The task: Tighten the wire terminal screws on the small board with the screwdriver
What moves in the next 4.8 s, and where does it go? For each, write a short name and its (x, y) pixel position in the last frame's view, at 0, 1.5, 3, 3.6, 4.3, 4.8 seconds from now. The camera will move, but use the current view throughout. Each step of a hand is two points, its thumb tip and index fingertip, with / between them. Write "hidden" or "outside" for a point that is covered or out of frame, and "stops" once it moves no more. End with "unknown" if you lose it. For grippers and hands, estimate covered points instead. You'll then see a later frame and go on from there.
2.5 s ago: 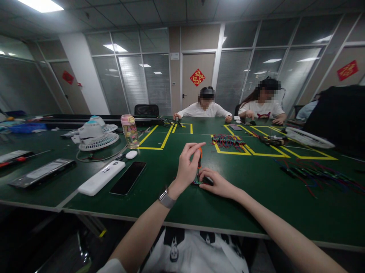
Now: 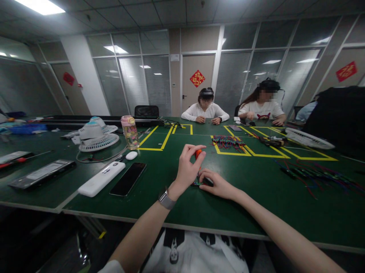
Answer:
right hand: (200, 187)/(201, 185) (200, 188)/(201, 185) (200, 187)/(201, 186) (200, 187)/(201, 185) (215, 176)/(211, 180) unknown

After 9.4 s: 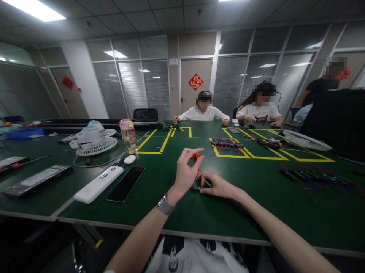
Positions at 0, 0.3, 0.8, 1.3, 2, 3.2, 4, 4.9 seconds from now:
left hand: (201, 156)/(204, 149) (199, 155)/(202, 146) (197, 154)/(202, 146) (197, 154)/(200, 146) (197, 153)/(204, 148) (201, 155)/(202, 150) (195, 152)/(200, 146) (194, 152)/(199, 147)

